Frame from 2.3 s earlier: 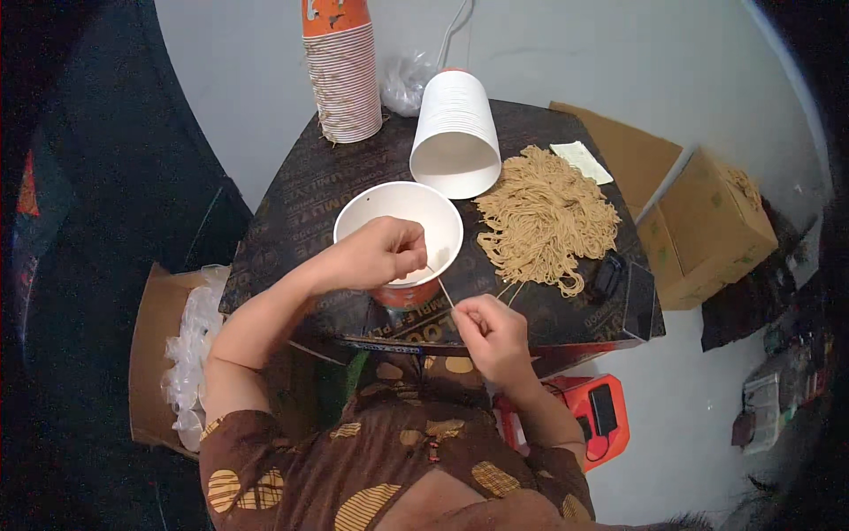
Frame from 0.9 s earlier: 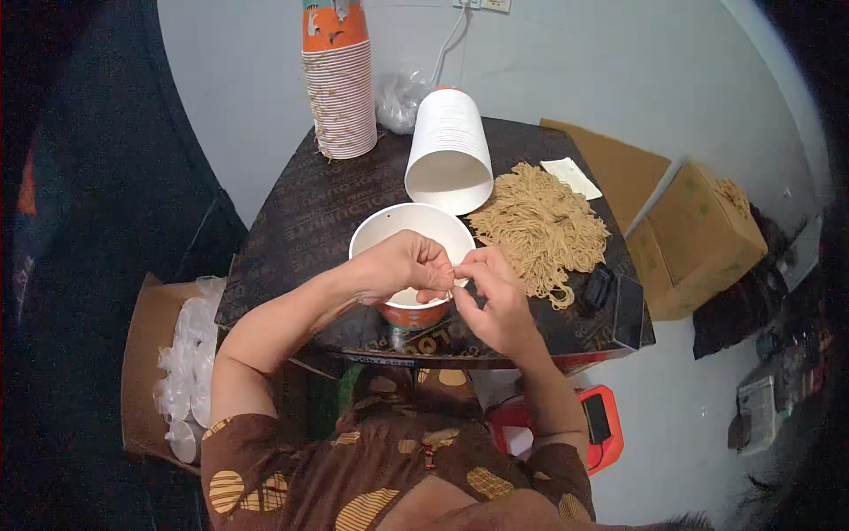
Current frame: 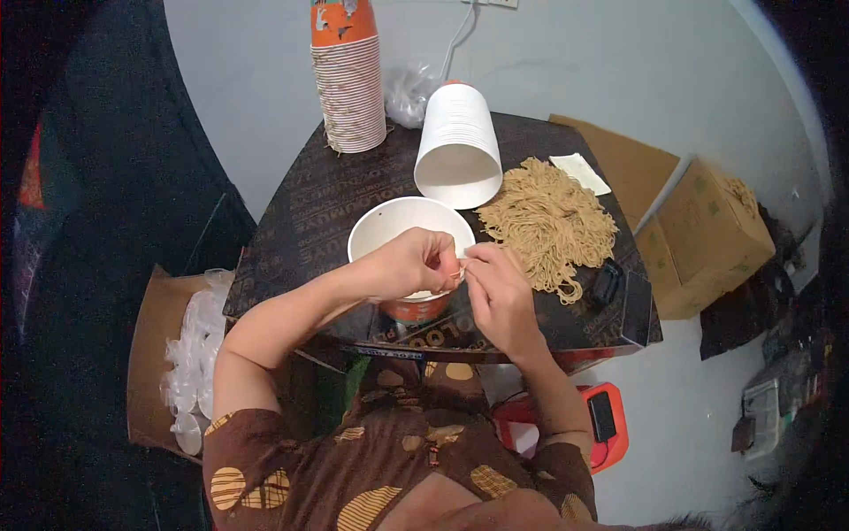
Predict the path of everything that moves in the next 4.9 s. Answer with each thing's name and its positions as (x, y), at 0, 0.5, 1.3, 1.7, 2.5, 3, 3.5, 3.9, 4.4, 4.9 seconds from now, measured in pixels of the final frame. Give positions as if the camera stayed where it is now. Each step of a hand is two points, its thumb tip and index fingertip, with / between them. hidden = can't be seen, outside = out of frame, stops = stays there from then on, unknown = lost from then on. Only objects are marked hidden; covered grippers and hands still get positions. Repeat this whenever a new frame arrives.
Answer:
orange paper bucket with white interior: (411, 255) (422, 242) (420, 244) (421, 242) (419, 247) stops
piece of tan twine: (462, 268) (455, 266) (457, 270) (457, 265) (457, 270) (455, 278) (457, 272) (454, 272) (458, 284) (454, 286)
left hand: (449, 290)/(449, 281) (445, 280)/(443, 272) (446, 278)/(439, 272) (442, 276)/(442, 269) (447, 286)/(446, 279) (445, 269)/(438, 267) (439, 261)/(436, 261) (441, 264)/(438, 263) (444, 287)/(442, 280) (447, 286)/(443, 282)
right hand: (474, 274)/(472, 264) (463, 271)/(455, 258) (466, 277)/(464, 272) (466, 275)/(457, 258) (463, 275)/(463, 277) (466, 290)/(467, 288) (462, 296)/(466, 288) (463, 291)/(463, 287) (466, 276)/(469, 276) (461, 283)/(465, 280)

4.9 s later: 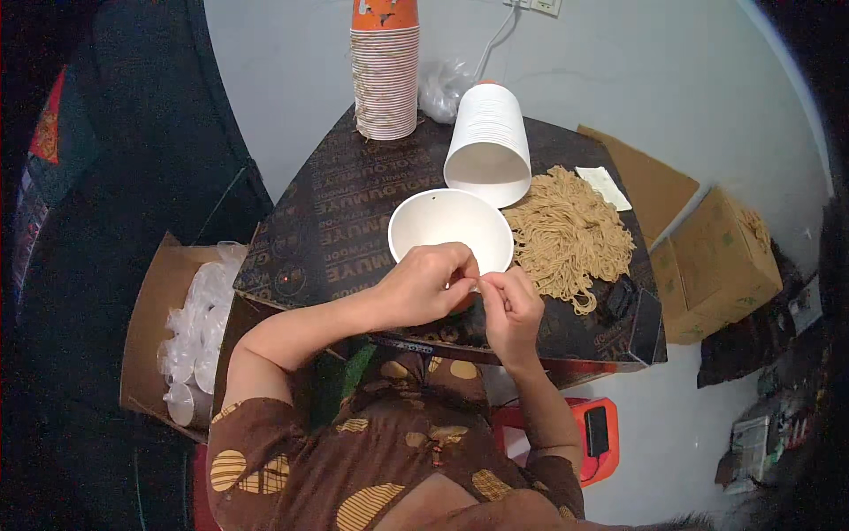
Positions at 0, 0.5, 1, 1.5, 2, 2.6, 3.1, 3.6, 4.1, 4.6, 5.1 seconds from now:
piece of tan twine: (476, 283) (476, 284) (480, 285) (481, 281) (477, 285) (477, 285) (479, 292) (519, 318) (513, 300) (498, 266) (495, 281)
left hand: (470, 282)/(466, 277) (469, 277)/(468, 273) (467, 275)/(466, 274) (470, 284)/(468, 279) (472, 279)/(470, 273) (469, 284)/(466, 275) (447, 265)/(453, 257) (365, 247)/(378, 245) (478, 282)/(488, 265) (481, 356)/(480, 332) (453, 372)/(445, 367)
right hand: (483, 281)/(487, 279) (480, 286)/(483, 281) (486, 295)/(494, 290) (486, 285)/(491, 281) (479, 289)/(482, 285) (482, 289)/(483, 285) (498, 309)/(497, 306) (546, 381)/(545, 378) (534, 376)/(530, 373) (506, 319)/(486, 321) (484, 362)/(489, 341)

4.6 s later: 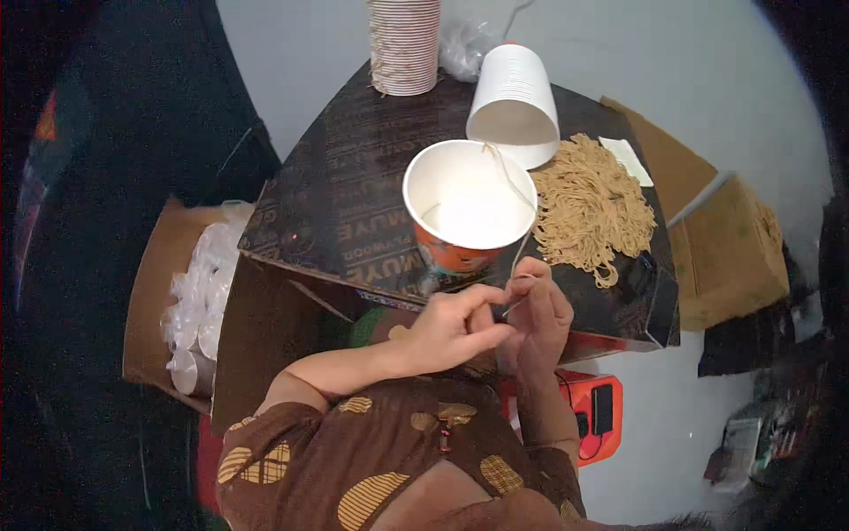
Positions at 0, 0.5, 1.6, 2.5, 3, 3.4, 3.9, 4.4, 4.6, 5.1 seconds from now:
orange paper bucket with white interior: (467, 207) (467, 207) (446, 226) (442, 224) (442, 223) (444, 219) (442, 213) (441, 212) (448, 215) (458, 218)
piece of tan twine: (528, 232) (523, 248) (505, 246) (501, 248) (492, 188) (486, 185) (483, 180) (480, 183) (483, 181) (490, 191)
left hand: (504, 327)/(504, 301) (473, 342)/(464, 337) (436, 261)/(436, 249) (448, 237)/(462, 223) (461, 256)/(475, 247) (463, 257)/(463, 257) (469, 253)/(464, 252) (478, 258)/(463, 261) (482, 253)/(472, 257) (489, 264)/(487, 262)
right hand: (534, 289)/(513, 290) (507, 334)/(514, 312) (489, 299)/(494, 306) (482, 292)/(489, 299) (476, 280)/(484, 287) (481, 274)/(484, 277) (476, 276)/(480, 275) (480, 281)/(484, 279) (480, 283)/(484, 280) (497, 249)/(497, 240)

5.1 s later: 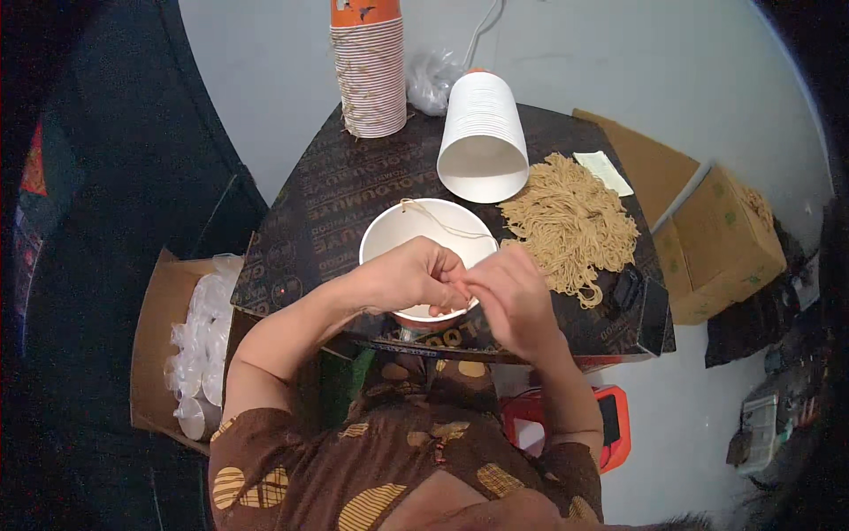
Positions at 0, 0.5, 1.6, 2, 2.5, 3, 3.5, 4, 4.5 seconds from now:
piece of tan twine: (458, 234) (421, 230) (422, 234) (450, 246) (439, 248) (440, 249) (444, 266) (449, 252) (418, 256)
left hand: (464, 304)/(463, 302) (465, 303)/(460, 300) (459, 307)/(455, 299) (439, 299)/(445, 294) (441, 302)/(443, 298) (442, 293)/(441, 292) (443, 271)/(434, 276) (439, 297)/(433, 294) (438, 324)/(433, 319)
right hand: (470, 289)/(469, 282) (487, 297)/(493, 283) (477, 300)/(476, 290) (467, 298)/(465, 289) (460, 303)/(459, 293) (462, 310)/(466, 305) (464, 338)/(466, 327) (462, 315)/(466, 302) (460, 310)/(464, 302)

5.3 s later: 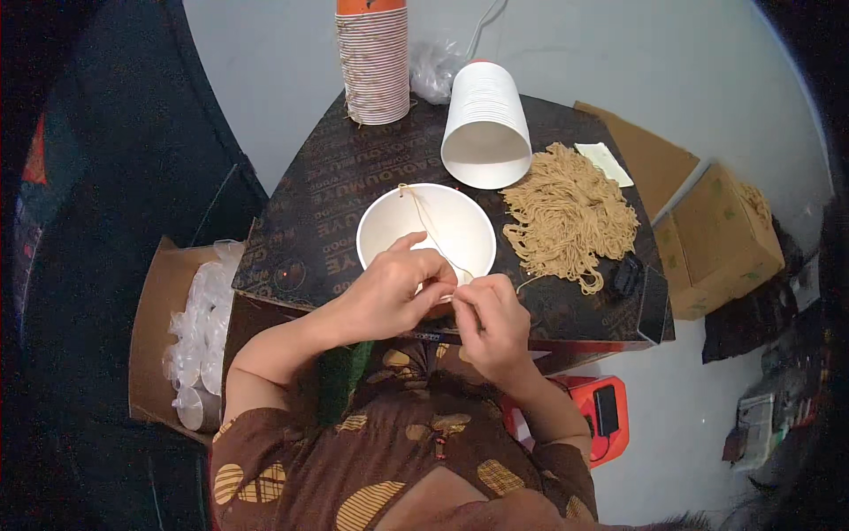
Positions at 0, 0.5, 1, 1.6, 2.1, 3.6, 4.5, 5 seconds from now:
orange paper bucket with white interior: (426, 248) (430, 249) (430, 250) (429, 247) (373, 239) (313, 192) stops
piece of tan twine: (438, 247) (446, 248) (450, 253) (477, 254) (400, 221) hidden hidden hidden
orange paper bucket with white interior: (486, 154) (486, 154) (486, 154) (486, 154) (486, 154) (487, 151) (484, 182) (451, 243)
left hand: (447, 293)/(443, 291) (440, 300)/(440, 291) (440, 292)/(435, 290) (387, 225)/(373, 219) (323, 198)/(314, 200) (463, 122)/(464, 116) (452, 160)/(468, 145) (407, 198)/(419, 192)
right hand: (456, 302)/(457, 292) (461, 297)/(460, 291) (471, 303)/(472, 297) (491, 315)/(492, 311) (520, 323)/(525, 299) (550, 308)/(545, 305) (548, 302)/(549, 294) (525, 289)/(529, 285)

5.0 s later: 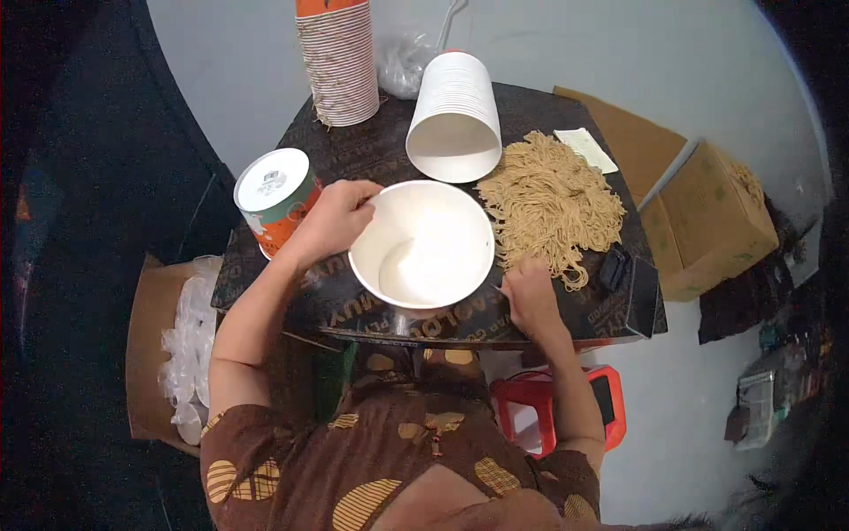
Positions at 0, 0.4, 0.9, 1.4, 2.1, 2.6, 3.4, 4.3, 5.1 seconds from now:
orange paper bucket with white interior: (421, 247) (408, 255) (406, 248) (435, 248) (438, 249) (443, 250) (437, 251) stops
piece of tan twine: (503, 284) (497, 312) (486, 303) (463, 303) (463, 303) (467, 308) (528, 320) (527, 299) (527, 296)
left hand: (371, 203)/(385, 195) (379, 203)/(390, 191) (418, 308)/(423, 296) (386, 301)/(408, 291) (405, 286)/(429, 276) (430, 295)/(441, 274) (449, 354)/(431, 363) (399, 300)/(396, 300) (452, 292)/(451, 290)
right hand: (506, 286)/(509, 281) (444, 377)/(449, 376) (488, 306)/(490, 312) (466, 305)/(467, 317) (466, 303)/(464, 316) (473, 311)/(472, 323) (461, 358)/(468, 359) (468, 299)/(478, 305) (462, 299)/(473, 303)

